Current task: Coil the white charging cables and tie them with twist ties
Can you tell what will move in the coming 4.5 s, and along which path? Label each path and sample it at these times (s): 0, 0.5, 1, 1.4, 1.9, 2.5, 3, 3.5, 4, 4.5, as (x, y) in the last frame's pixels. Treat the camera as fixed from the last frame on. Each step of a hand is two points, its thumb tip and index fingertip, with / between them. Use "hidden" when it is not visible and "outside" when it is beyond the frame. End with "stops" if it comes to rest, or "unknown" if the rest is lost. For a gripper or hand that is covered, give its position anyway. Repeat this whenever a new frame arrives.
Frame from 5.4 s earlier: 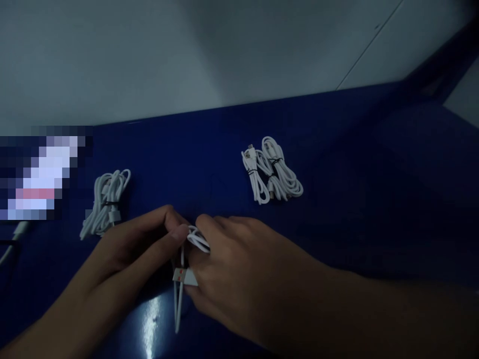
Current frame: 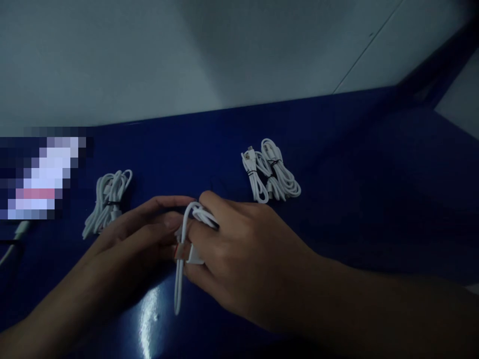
white USB charging cable: (192, 234) (190, 230) (185, 233) (194, 223) (192, 208) (187, 204) (179, 208) (155, 244) (148, 246) (167, 264)
left hand: (186, 223)/(188, 205) (195, 246)/(198, 211) (173, 224)/(163, 252) (163, 205)/(178, 251) (162, 197)/(185, 179) (138, 200)/(175, 181) (133, 197)/(171, 175) (142, 214)/(186, 207) (159, 222)/(172, 282) (197, 301)/(194, 293)
right hand: (187, 249)/(197, 254) (170, 261)/(176, 260) (176, 277)/(203, 305) (177, 195)/(196, 280) (210, 139)/(182, 136) (214, 156)/(194, 177) (208, 145)/(183, 176) (163, 205)/(154, 214) (167, 245)/(151, 195) (142, 281)/(163, 243)

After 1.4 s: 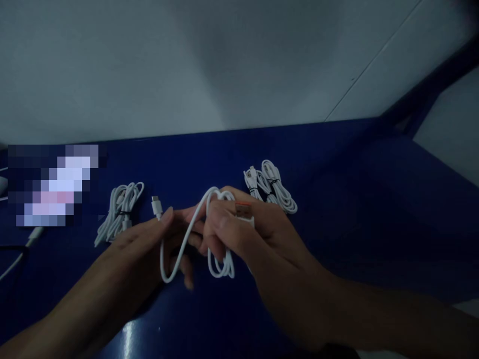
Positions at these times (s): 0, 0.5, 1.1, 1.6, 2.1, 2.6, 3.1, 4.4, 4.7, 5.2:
white USB charging cable: (210, 231) (204, 220) (199, 215) (194, 218) (177, 248) (171, 249) (184, 267) (193, 263) (196, 259) (200, 263)
left hand: (180, 216)/(192, 256) (179, 209)/(197, 193) (160, 210)/(190, 195) (156, 207)/(187, 190) (165, 222)/(200, 218) (180, 230)/(187, 283) (209, 300)/(206, 295) (199, 243)/(196, 289) (194, 239)/(180, 297) (197, 250)/(198, 296)
right hand: (204, 208)/(216, 274) (226, 166)/(200, 159) (225, 176)/(206, 192) (224, 170)/(199, 192) (191, 215)/(177, 223) (188, 249)/(178, 207) (170, 276)/(180, 249) (192, 237)/(210, 253) (199, 225)/(220, 257) (198, 229)/(217, 256)

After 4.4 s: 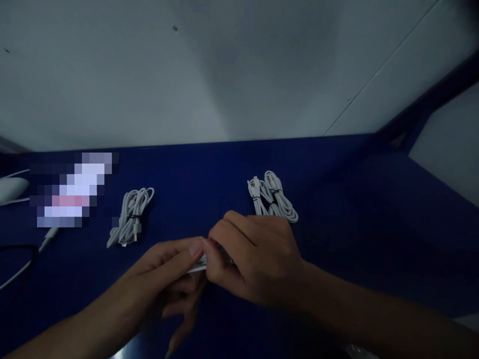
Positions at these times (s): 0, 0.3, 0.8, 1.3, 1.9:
left hand: (210, 244)/(206, 286) (205, 240)/(190, 294) (206, 251)/(207, 294) (212, 249)/(218, 288) (214, 249)/(217, 288)
right hand: (205, 237)/(218, 254) (211, 227)/(228, 257) (210, 231)/(225, 257) (207, 238)/(222, 262) (206, 239)/(220, 261)

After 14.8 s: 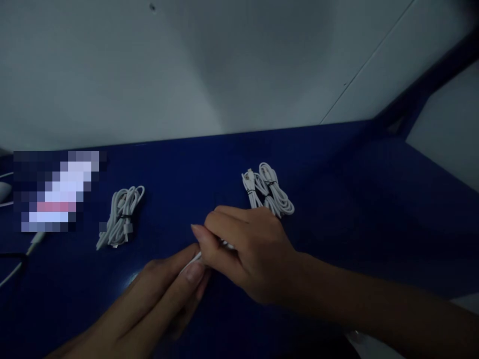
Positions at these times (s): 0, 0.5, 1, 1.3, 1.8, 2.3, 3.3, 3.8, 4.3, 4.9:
white USB charging cable: (207, 253) (202, 252) (205, 257) (204, 259) (203, 262) (199, 296) (196, 306) (172, 253) (157, 217) (159, 226)
left hand: (184, 309)/(195, 269) (193, 260)/(190, 303) (200, 251)/(197, 298) (203, 275)/(206, 273) (197, 278)/(194, 305) (206, 264)/(219, 320) unknown
right hand: (194, 229)/(218, 258) (191, 229)/(219, 256) (199, 233)/(214, 251) (200, 225)/(226, 256) (193, 239)/(215, 260) (199, 241)/(224, 273) (189, 249)/(222, 274) (191, 243)/(216, 258) (226, 190)/(218, 183) (213, 199)/(214, 201)

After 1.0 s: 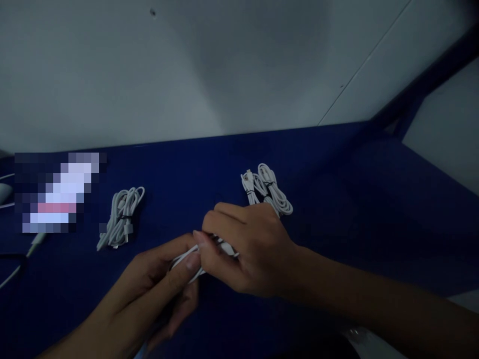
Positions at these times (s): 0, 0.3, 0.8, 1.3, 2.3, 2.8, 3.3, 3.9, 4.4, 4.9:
white USB charging cable: (205, 255) (204, 257) (203, 260) (199, 292) (197, 302) (173, 251) (158, 217) (160, 225) (170, 222) (191, 228)
black twist tie: hidden hidden hidden hidden hidden hidden hidden (208, 204) (178, 224) (170, 245)
left hand: (200, 250)/(197, 296) (203, 274)/(206, 272) (197, 276)/(194, 303) (206, 261)/(219, 316) unknown
right hand: (199, 232)/(214, 249) (201, 223)/(225, 254) (194, 237)/(215, 258) (199, 238)/(224, 270) (189, 246)/(222, 272) (191, 240)/(216, 256) (225, 190)/(218, 183) (212, 199)/(213, 201) (191, 216)/(175, 225) (166, 258)/(171, 265)

